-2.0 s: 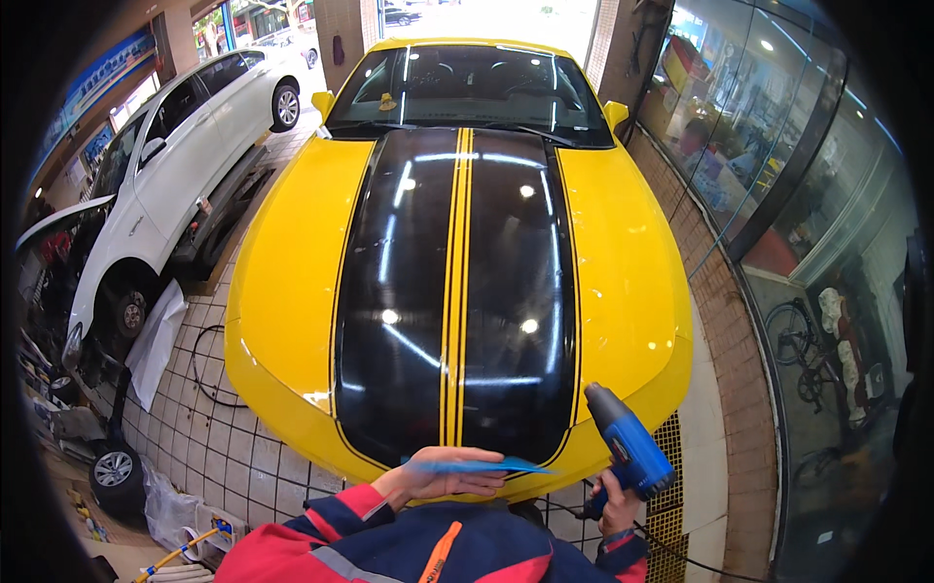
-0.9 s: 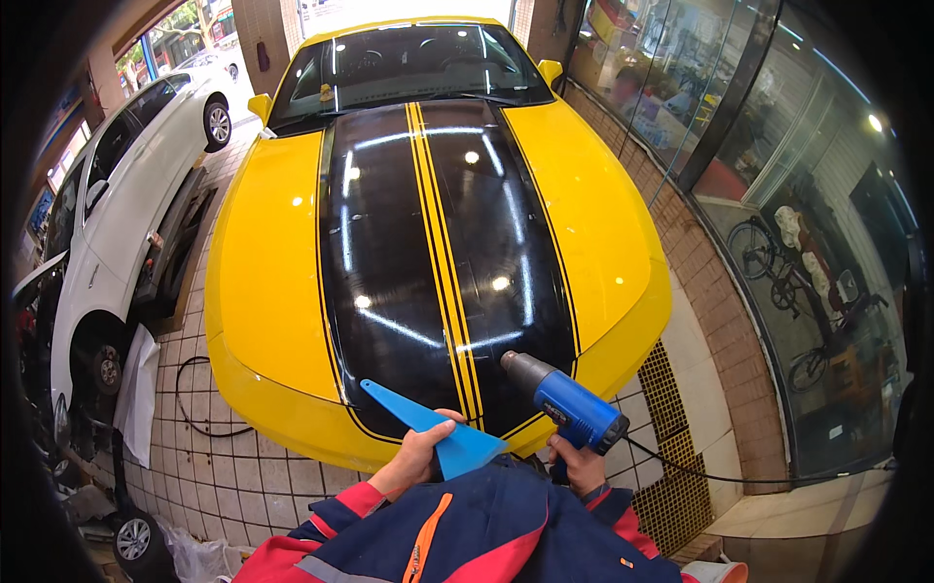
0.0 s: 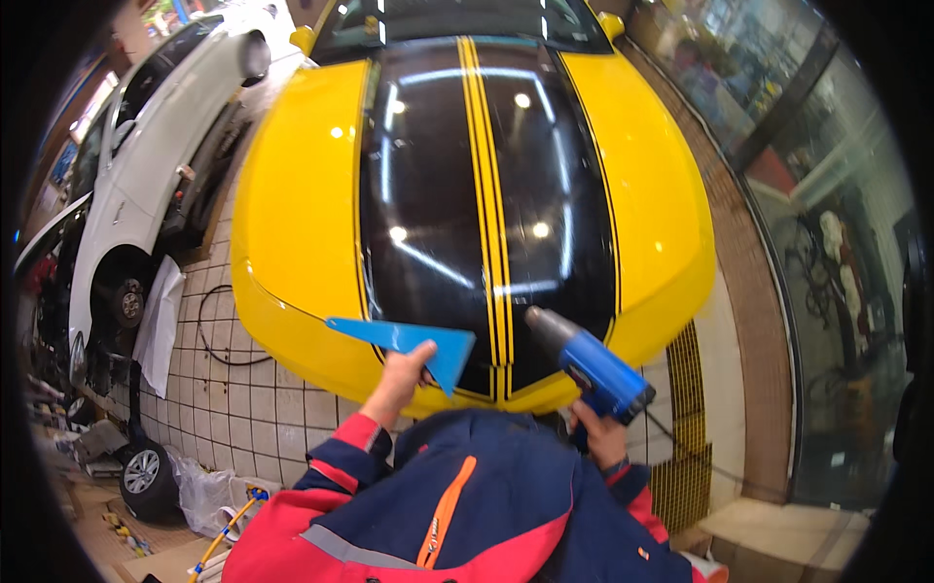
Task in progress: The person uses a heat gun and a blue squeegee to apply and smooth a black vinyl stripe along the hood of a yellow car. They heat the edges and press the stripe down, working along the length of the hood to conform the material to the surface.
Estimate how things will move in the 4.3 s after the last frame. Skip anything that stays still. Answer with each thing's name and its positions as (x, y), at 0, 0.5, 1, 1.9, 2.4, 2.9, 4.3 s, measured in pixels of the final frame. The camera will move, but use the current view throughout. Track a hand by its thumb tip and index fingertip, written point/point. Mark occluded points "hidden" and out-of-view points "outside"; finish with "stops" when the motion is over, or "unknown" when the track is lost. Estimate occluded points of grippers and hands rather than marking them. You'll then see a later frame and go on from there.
blue heat gun: (598, 370) (559, 370) (557, 352) (559, 343) (557, 340) (545, 302) (567, 293)
blue triangular squeegee: (419, 345) (425, 313) (436, 321) (443, 318) (450, 325) (442, 303) (427, 272)
left hand: (432, 345)/(432, 350) (444, 311)/(439, 313) (454, 315)/(449, 312) (455, 311)/(454, 310) (467, 321)/(463, 324) (461, 297)/(458, 302) (444, 262)/(445, 265)
right hand: (572, 410)/(574, 410) (547, 406)/(560, 389) (548, 384)/(559, 371) (546, 379)/(557, 365) (546, 372)/(557, 360) (539, 336)/(544, 334) (554, 326)/(560, 322)

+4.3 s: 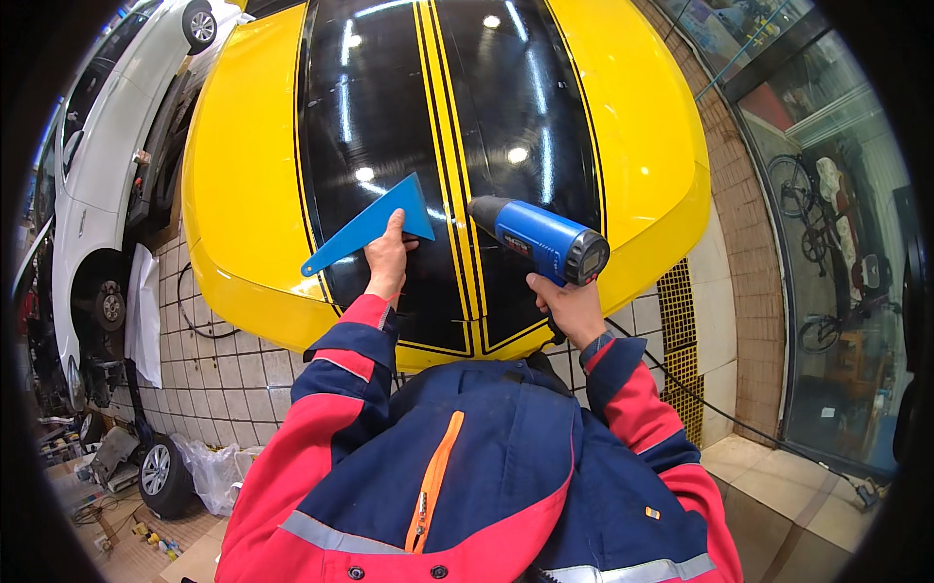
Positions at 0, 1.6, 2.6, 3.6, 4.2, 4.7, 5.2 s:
blue heat gun: (543, 238) (576, 358) (599, 409) (544, 381) (514, 387) (510, 377) (474, 370)
blue triangular squeegee: (382, 222) (417, 341) (442, 333) (378, 385) (397, 371) (310, 331) (280, 345)
left hand: (401, 208)/(403, 211) (432, 326)/(429, 319) (427, 311)/(440, 293) (395, 371)/(391, 352) (404, 356)/(412, 331) (332, 317)/(331, 305) (297, 326)/(301, 329)
right hand: (529, 277)/(537, 271) (562, 398)/(567, 388) (584, 441)/(591, 436) (533, 419)/(541, 414) (500, 422)/(509, 417) (497, 416)/(509, 408) (470, 410)/(478, 405)

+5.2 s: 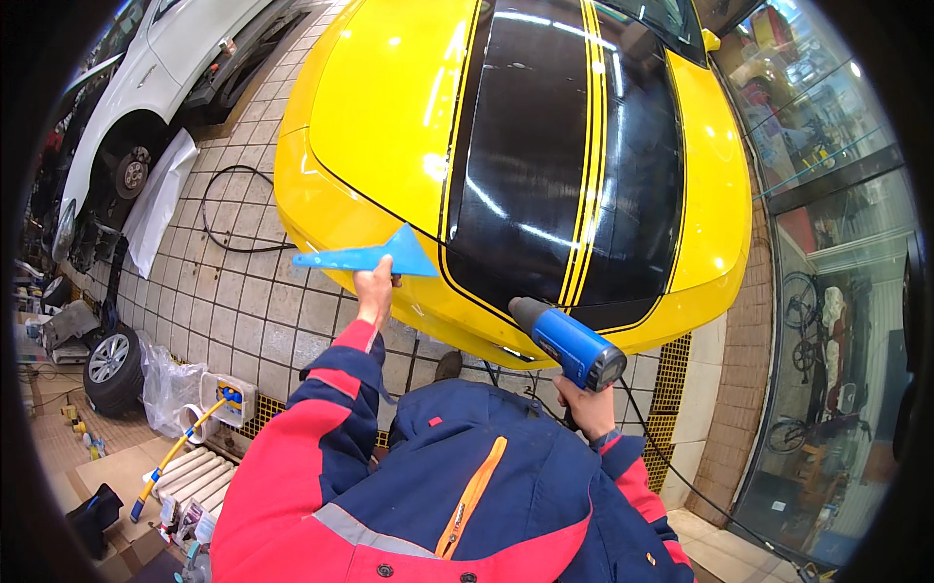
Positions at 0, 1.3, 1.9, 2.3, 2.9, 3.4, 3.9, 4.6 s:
blue heat gun: (571, 343) (496, 284) (492, 276) (489, 281) (512, 316) (525, 318) (497, 291) (512, 310)
blue triangular squeegee: (379, 258) (407, 122) stops
left hand: (388, 252)/(390, 256) (416, 162)/(416, 173) (423, 260)/(425, 268) (436, 259)/(437, 267) (450, 240)/(448, 255) (443, 254)/(443, 268) (428, 242)/(442, 262) (458, 245)/(455, 262)
right hand: (555, 378)/(561, 376) (478, 319)/(501, 301) (475, 308)/(488, 302) (477, 314)/(491, 306) (499, 347)/(513, 338) (508, 350)/(522, 343) (488, 325)/(506, 310) (501, 339)/(516, 324)

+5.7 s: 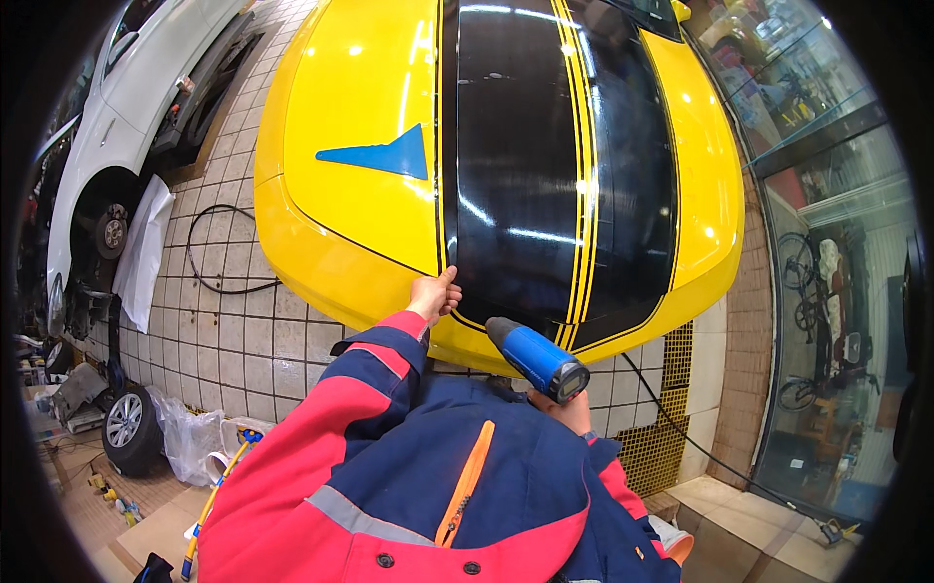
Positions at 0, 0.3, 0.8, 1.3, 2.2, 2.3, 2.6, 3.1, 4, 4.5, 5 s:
blue heat gun: (537, 357) (544, 344) (541, 335) (550, 328) (556, 321) (559, 320) (558, 320) (555, 322) (547, 346) (538, 358) (538, 358)
left hand: (453, 267)/(457, 289) (452, 273)/(459, 290) (463, 258)/(447, 214) (463, 250)/(446, 207) (457, 226)/(445, 187) (457, 215)/(443, 177) (458, 182)/(438, 151) (421, 135)/(418, 126) (368, 180)/(361, 156) (379, 190)/(371, 185) (413, 272)/(417, 272)
right hand: (530, 391)/(541, 372) (535, 382)/(545, 363) (529, 371)/(545, 348) (533, 364)/(556, 344) (539, 358)/(563, 339) (539, 357)/(563, 338) (539, 355)/(559, 338) (535, 355)/(558, 339) (524, 379)/(550, 361) (516, 389)/(543, 368) (517, 394)/(542, 373)

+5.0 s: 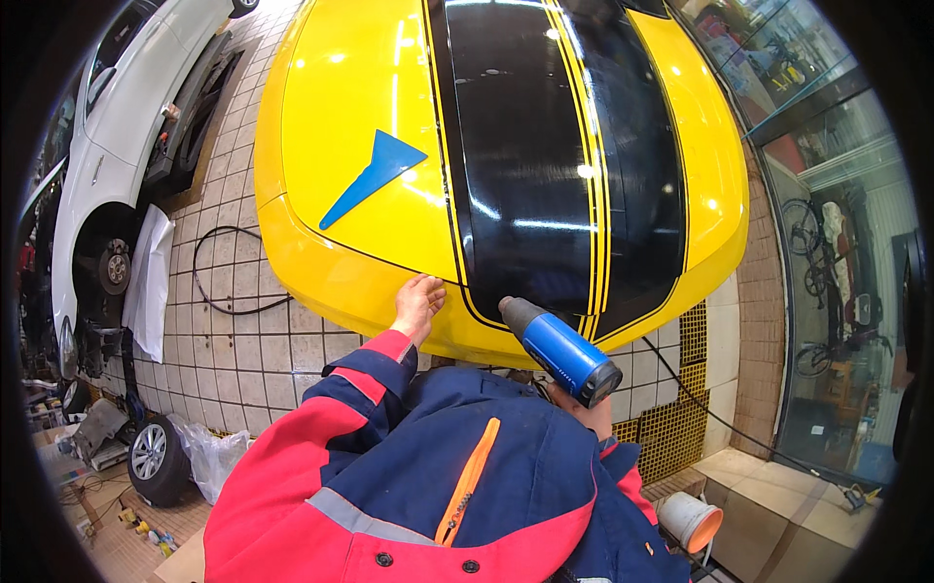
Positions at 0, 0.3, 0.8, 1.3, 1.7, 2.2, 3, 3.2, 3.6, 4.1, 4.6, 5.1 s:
blue heat gun: (563, 351) (575, 352) (578, 354) (610, 379) (664, 376) (693, 361) (720, 325) (733, 317) (745, 289) (756, 279) (758, 221) (743, 235)
left hand: (430, 277)/(433, 276) (429, 275)/(435, 276) (431, 274)/(434, 279) (552, 302)/(571, 262) (599, 233)/(604, 194) (610, 254)/(601, 210) (672, 259)/(672, 224) (675, 254)/(671, 219) (677, 231)/(671, 199) (679, 189)/(668, 159) (701, 279)/(689, 258) (649, 294)/(640, 298)
right hand: (547, 390)/(568, 365) (558, 391)/(577, 367) (562, 390)/(586, 363) (588, 398)/(596, 392) (650, 395)/(649, 397) (683, 380)/(683, 382) (714, 345)/(715, 342) (729, 337)/(727, 336) (743, 310)/(742, 308) (754, 298)/(753, 296) (758, 243)/(755, 245) (753, 257)/(749, 250)

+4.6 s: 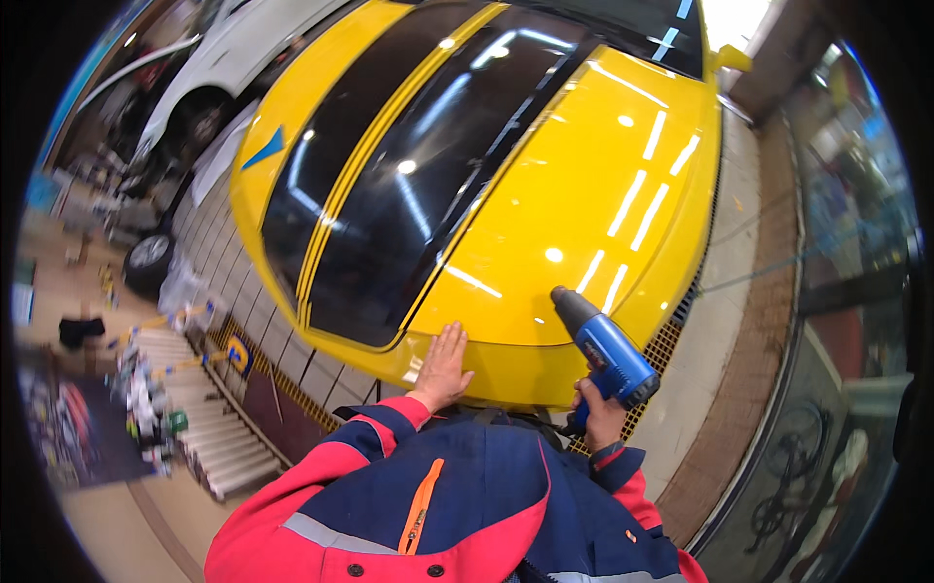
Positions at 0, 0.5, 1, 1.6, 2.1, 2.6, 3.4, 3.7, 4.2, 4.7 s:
blue heat gun: (611, 354) (536, 347) (503, 366) (472, 360) (472, 365) (388, 338) (362, 328) (334, 324) (372, 329) (403, 342)
left hand: (471, 371)/(464, 336) (401, 342)/(394, 340) (368, 317)/(374, 316) (358, 320)/(369, 317) (356, 304)/(368, 310) (372, 378)/(382, 378) (360, 373)/(365, 374) (357, 372)/(362, 373) (363, 370)/(368, 372) (377, 359)/(383, 361)
right hand: (581, 384)/(583, 385) (531, 387)/(541, 378) (517, 399)/(525, 369) (464, 397)/(483, 370) (464, 406)/(483, 380) (402, 368)/(405, 348) (378, 356)/(380, 343) (349, 347)/(348, 329) (383, 359)/(388, 345) (417, 373)/(420, 361)

